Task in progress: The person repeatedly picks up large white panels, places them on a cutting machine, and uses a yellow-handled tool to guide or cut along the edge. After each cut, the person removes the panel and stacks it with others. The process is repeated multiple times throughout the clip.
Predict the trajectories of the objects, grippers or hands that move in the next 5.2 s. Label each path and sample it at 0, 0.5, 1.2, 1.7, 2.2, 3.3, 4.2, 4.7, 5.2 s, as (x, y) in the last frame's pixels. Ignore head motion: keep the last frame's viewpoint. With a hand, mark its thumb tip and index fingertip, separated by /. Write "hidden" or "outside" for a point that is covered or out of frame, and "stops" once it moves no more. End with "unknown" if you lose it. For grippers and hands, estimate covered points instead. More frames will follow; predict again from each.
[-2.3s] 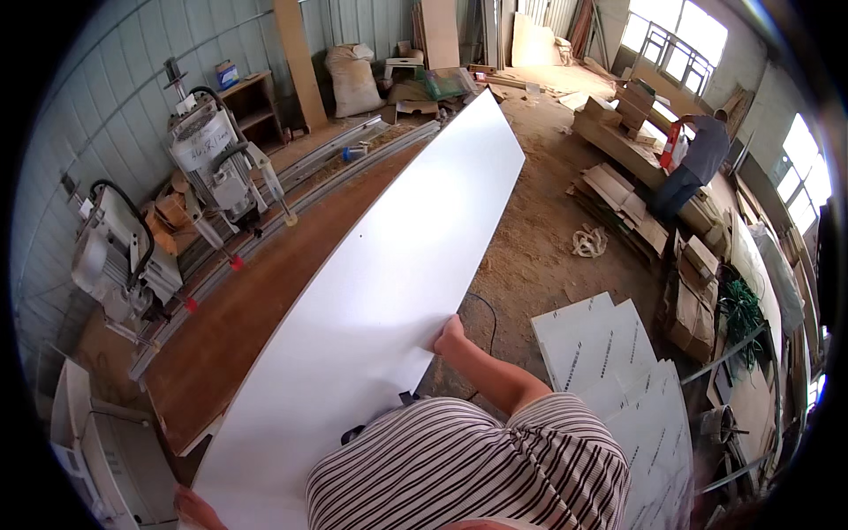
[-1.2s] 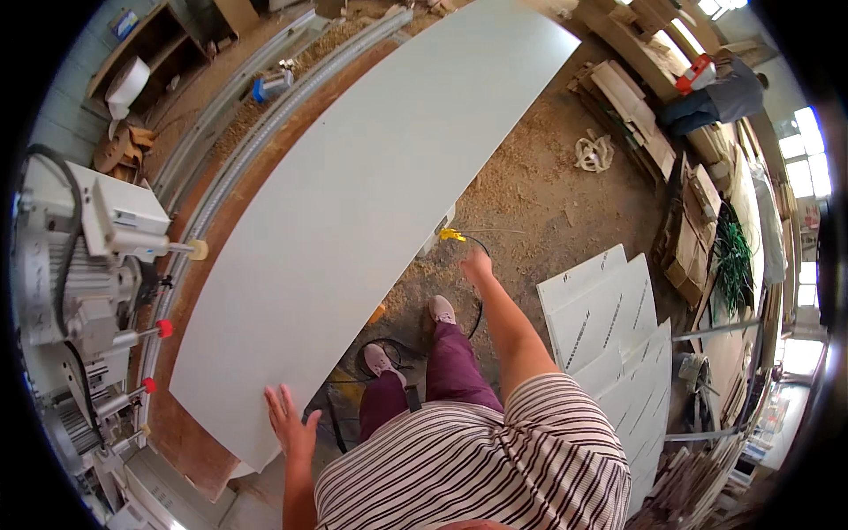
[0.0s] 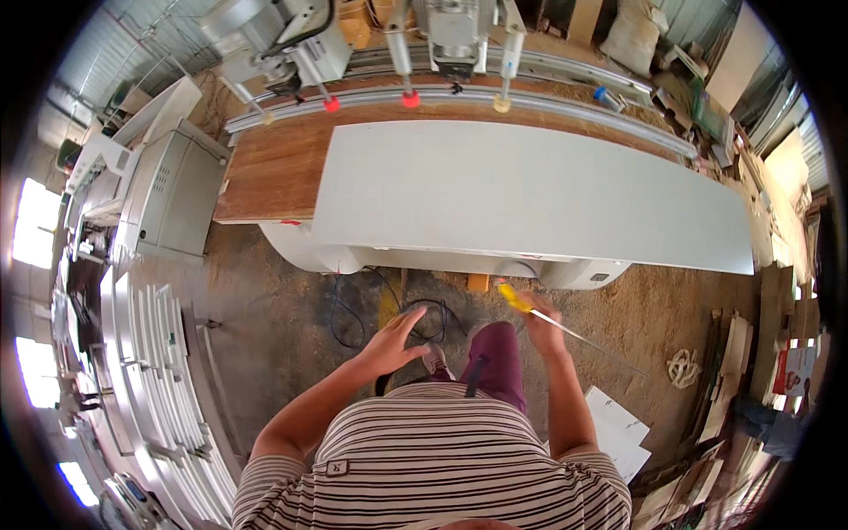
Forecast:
long plain white panel: (537, 193) (537, 193) (562, 194) (598, 187) (602, 185) (606, 185) (596, 183) (567, 188) (544, 207)
yellow-handled air blow gun: (517, 299) (306, 316) (341, 242) (406, 232) (403, 281) (386, 299) (351, 312) (403, 220) (424, 264)
left hand: (429, 350)/(424, 309) (315, 325)/(310, 324) (348, 252)/(339, 251) (411, 240)/(400, 232) (413, 287)/(404, 287) (399, 306)/(398, 327) (368, 313)/(372, 318) (414, 229)/(400, 232) (437, 265)/(430, 267)
right hand: (519, 311)/(522, 296) (501, 272)/(497, 280) (608, 249)/(598, 265) (646, 243)/(638, 255) (570, 228)/(565, 237) (570, 224)/(564, 234) (590, 232)/(579, 251) (624, 235)/(615, 250) (588, 234)/(582, 242)

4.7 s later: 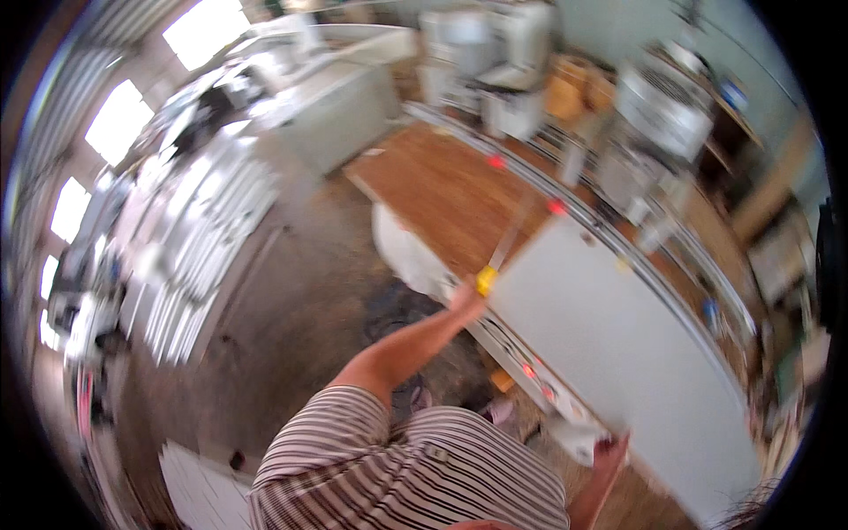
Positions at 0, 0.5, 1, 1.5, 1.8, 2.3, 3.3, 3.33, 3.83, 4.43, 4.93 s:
long plain white panel: (623, 358) (595, 358) (566, 342) (555, 322) (551, 304) (552, 284) (560, 286) (560, 287) (596, 325) (554, 306) (541, 289)
yellow-handled air blow gun: (486, 280) (473, 324) (350, 253) (390, 263) (376, 227) (388, 246) (411, 314) (410, 315) (406, 356) (377, 314) (369, 303)
left hand: (488, 293)/(476, 287) (480, 333)/(475, 330) (363, 256)/(364, 259) (407, 267)/(405, 270) (390, 229)/(389, 234) (399, 253)/(399, 253) (415, 329)/(409, 332) (415, 330)/(409, 333) (412, 350)/(403, 354) (395, 319)/(392, 326) (387, 307)/(382, 319)
right hand: (632, 430)/(615, 435) (607, 406)/(598, 408) (537, 397)/(530, 390) (576, 415)/(565, 405) (541, 369)/(533, 363) (533, 337)/(522, 339) (538, 334)/(525, 341) (541, 339)/(528, 346) (659, 448)/(659, 453) (677, 473)/(689, 479) (671, 469)/(684, 472)

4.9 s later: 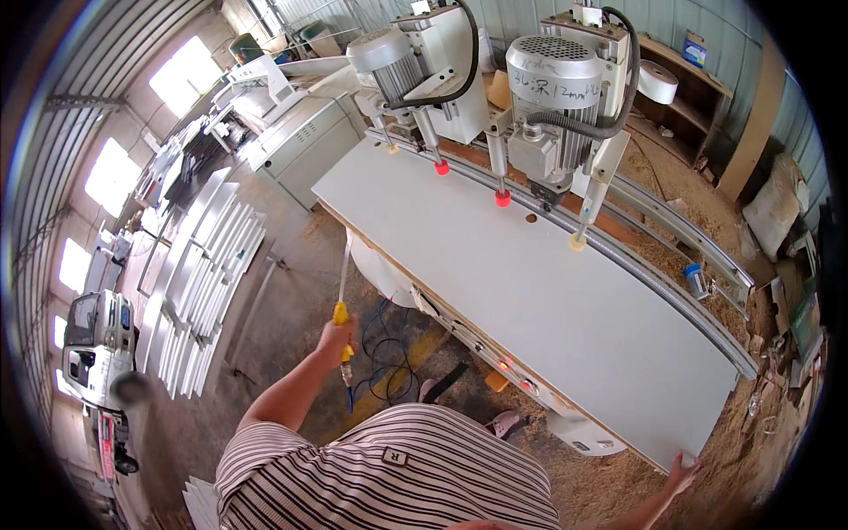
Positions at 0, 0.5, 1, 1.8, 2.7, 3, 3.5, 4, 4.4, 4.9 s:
long plain white panel: (517, 285) (491, 269) (450, 228) (442, 212) (439, 221) stops
yellow-handled air blow gun: (341, 314) (404, 349) (356, 339) (342, 335) (345, 356) (341, 357) (294, 286) (412, 382) (597, 529) (567, 452)
left hand: (357, 316)/(354, 327) (413, 360)/(411, 360) (367, 350)/(367, 349) (350, 344)/(352, 341) (350, 354)/(349, 359) (346, 355)/(346, 357) (310, 290)/(310, 299) (407, 390)/(421, 384) (438, 384)/(441, 386) (418, 389)/(421, 390)
right hand: (682, 454)/(699, 455) (596, 429)/(630, 412) (520, 352)/(554, 342) (501, 335)/(537, 324) (496, 369)/(512, 358) (516, 381)/(529, 373) (507, 367)/(519, 356) (436, 384)/(421, 379) (599, 503)/(596, 507) (582, 457)/(570, 455)

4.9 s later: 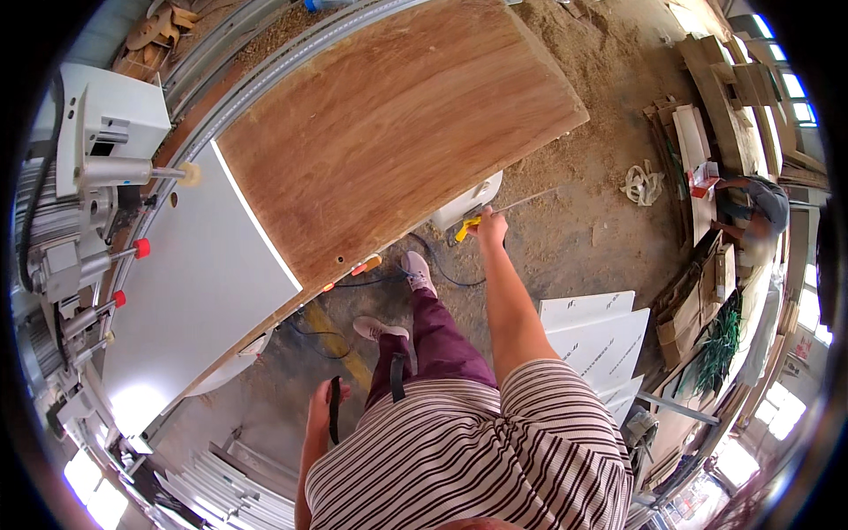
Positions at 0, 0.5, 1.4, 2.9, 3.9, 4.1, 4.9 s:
long plain white panel: (186, 291) (186, 291) (194, 309) (240, 359) (283, 494) (277, 503) (268, 515)
left hand: (336, 386)/(339, 379) (287, 365)/(298, 357) (259, 342)/(259, 337) (267, 426)/(274, 413) (329, 515)/(322, 505) (321, 522)/(314, 515) outside
right hand: (486, 207)/(478, 218) (463, 250)/(461, 256) (336, 299)/(338, 289) (283, 197)/(327, 168) (209, 501)/(200, 480) (207, 510)/(200, 494) (228, 527)/(220, 515)

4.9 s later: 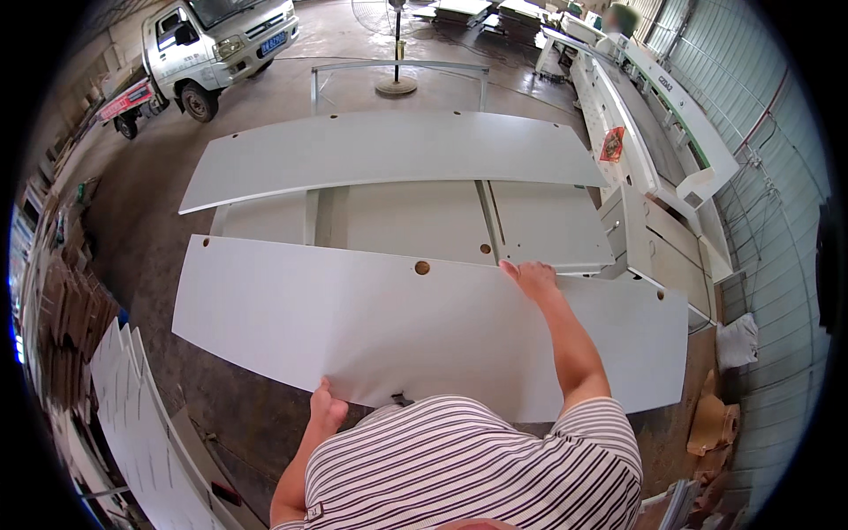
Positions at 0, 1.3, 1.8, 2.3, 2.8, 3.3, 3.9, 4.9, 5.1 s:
long plain white panel: (421, 331) (275, 202) stops
wide white panel with printed film: (184, 526) (184, 526) (184, 526) (184, 526) (184, 526) (184, 526) (166, 507) (182, 511) (181, 502)
left hand: (323, 379)/(334, 371) (354, 332)/(358, 332) (365, 513)/(371, 511) outside outside outside (246, 529)/(248, 521) outside outside
right hand: (505, 266)/(525, 279) (416, 272)/(413, 249) (322, 422)/(319, 413) (269, 471)/(274, 463) (240, 493)/(245, 489) (208, 452)/(215, 450) (169, 414)/(173, 409) (165, 408)/(179, 404) (161, 412)/(175, 409)

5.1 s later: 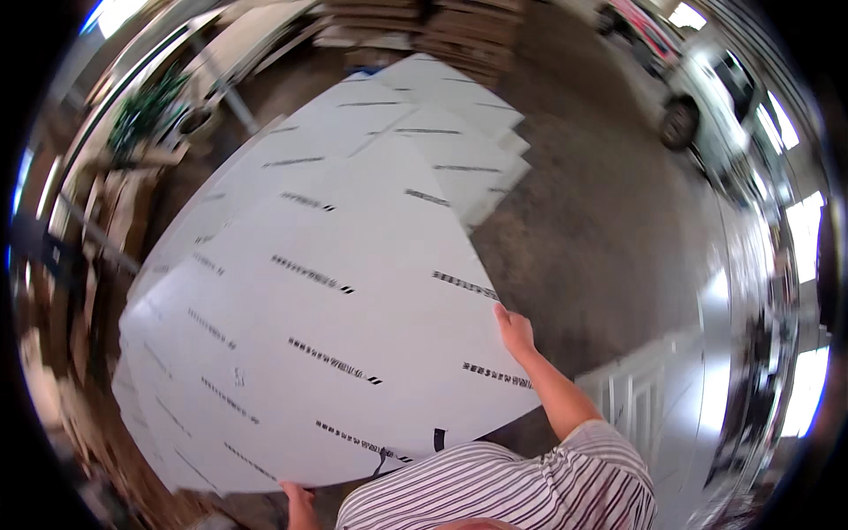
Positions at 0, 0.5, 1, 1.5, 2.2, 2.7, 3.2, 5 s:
wide white panel with printed film: (311, 338) (363, 326) (358, 334) (343, 311) (341, 301) (310, 288) (383, 312) (491, 386)
left hand: (280, 475)/(292, 468) (300, 435)/(317, 436) (272, 428)/(290, 433) (281, 409)/(297, 418) (285, 409)/(308, 420) (275, 413)/(299, 411) (265, 350)/(284, 363) (363, 354)/(364, 376)
right hand: (496, 306)/(499, 322) (522, 333)/(522, 355) (524, 348)/(523, 370) (556, 374)/(554, 388) (444, 227)/(457, 222) (373, 177)/(391, 183) (392, 178)/(411, 195) (417, 467)/(447, 467)

